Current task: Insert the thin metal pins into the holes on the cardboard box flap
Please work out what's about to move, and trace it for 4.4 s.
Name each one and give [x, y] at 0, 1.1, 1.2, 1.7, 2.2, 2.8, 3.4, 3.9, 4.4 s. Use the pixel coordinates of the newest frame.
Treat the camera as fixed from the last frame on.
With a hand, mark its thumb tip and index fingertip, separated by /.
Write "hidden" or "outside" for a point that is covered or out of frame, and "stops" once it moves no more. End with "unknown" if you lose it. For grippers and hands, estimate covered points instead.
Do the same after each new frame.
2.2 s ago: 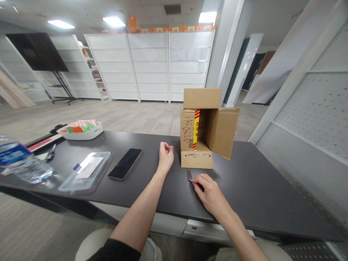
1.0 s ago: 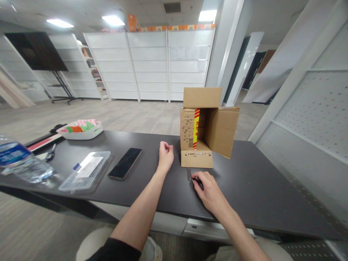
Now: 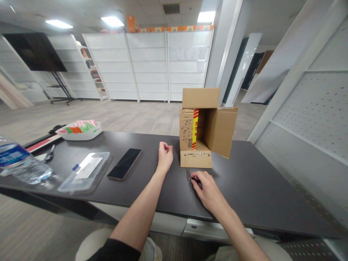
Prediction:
right hand: [194, 181]/[191, 180] [196, 156]/[193, 156] stops

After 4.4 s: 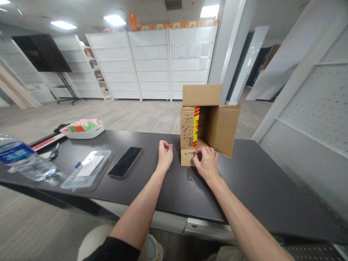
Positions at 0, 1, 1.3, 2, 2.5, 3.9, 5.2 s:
thin metal pin: hidden [195, 152] [195, 151] [195, 151] [196, 151] [193, 174] [192, 174]
right hand: [197, 156]/[196, 154] [197, 153]/[196, 152] [198, 153]/[197, 152] [198, 153]/[197, 151] [199, 151]/[199, 152] [197, 178]/[196, 183] [196, 181]/[193, 183]

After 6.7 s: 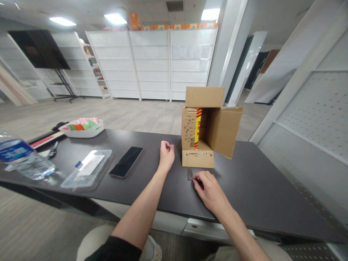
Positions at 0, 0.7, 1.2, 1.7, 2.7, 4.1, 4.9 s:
right hand: [196, 180]/[194, 182] [199, 176]/[197, 176] [201, 158]/[199, 157] [200, 154]/[198, 152] [199, 154]/[199, 154] [200, 153]/[199, 153] [199, 155]/[197, 154]

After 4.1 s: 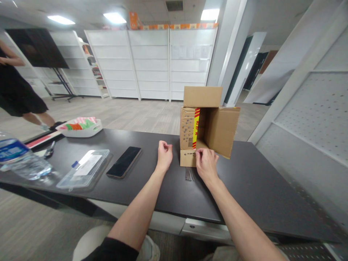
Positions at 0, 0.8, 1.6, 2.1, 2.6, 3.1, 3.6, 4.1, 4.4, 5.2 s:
thin metal pin: hidden [195, 152] [195, 152] [195, 153] [195, 153] [198, 154] [200, 169] [196, 176] [195, 175] [192, 175]
right hand: [198, 153]/[197, 153] [198, 156]/[195, 154] [197, 153]/[196, 153] [197, 153]/[198, 153] [199, 155]/[200, 155] [201, 156]/[201, 156] [203, 174]/[204, 176] [200, 181]/[201, 184] [199, 182]/[199, 185] [198, 182]/[197, 185]

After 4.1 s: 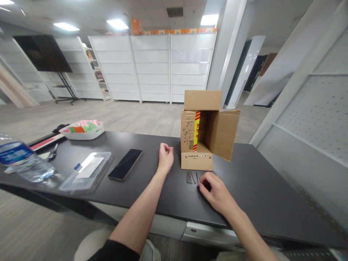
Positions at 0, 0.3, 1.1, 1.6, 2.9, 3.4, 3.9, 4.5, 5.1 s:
right hand: [201, 183]/[202, 187] [201, 185]/[201, 188] [200, 184]/[199, 188] [200, 184]/[197, 187] [200, 180]/[199, 182] [201, 159]/[199, 159] [200, 157]/[199, 156] stops

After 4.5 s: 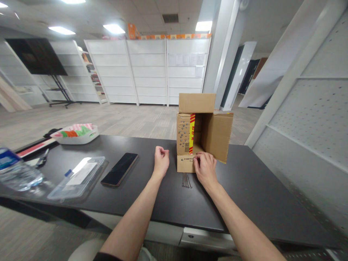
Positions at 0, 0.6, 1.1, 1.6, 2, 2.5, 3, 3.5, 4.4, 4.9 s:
thin metal pin: hidden hidden hidden hidden [194, 157] [194, 157] [197, 158] [199, 161] [194, 182] [191, 182]
right hand: [196, 159]/[196, 159] [196, 158]/[196, 159] [196, 158]/[195, 158] [196, 159]/[195, 160] [196, 161]/[193, 159] [197, 159]/[195, 157] [200, 159]/[199, 157] [202, 160]/[204, 161] [199, 186]/[199, 190] [196, 188]/[195, 191]

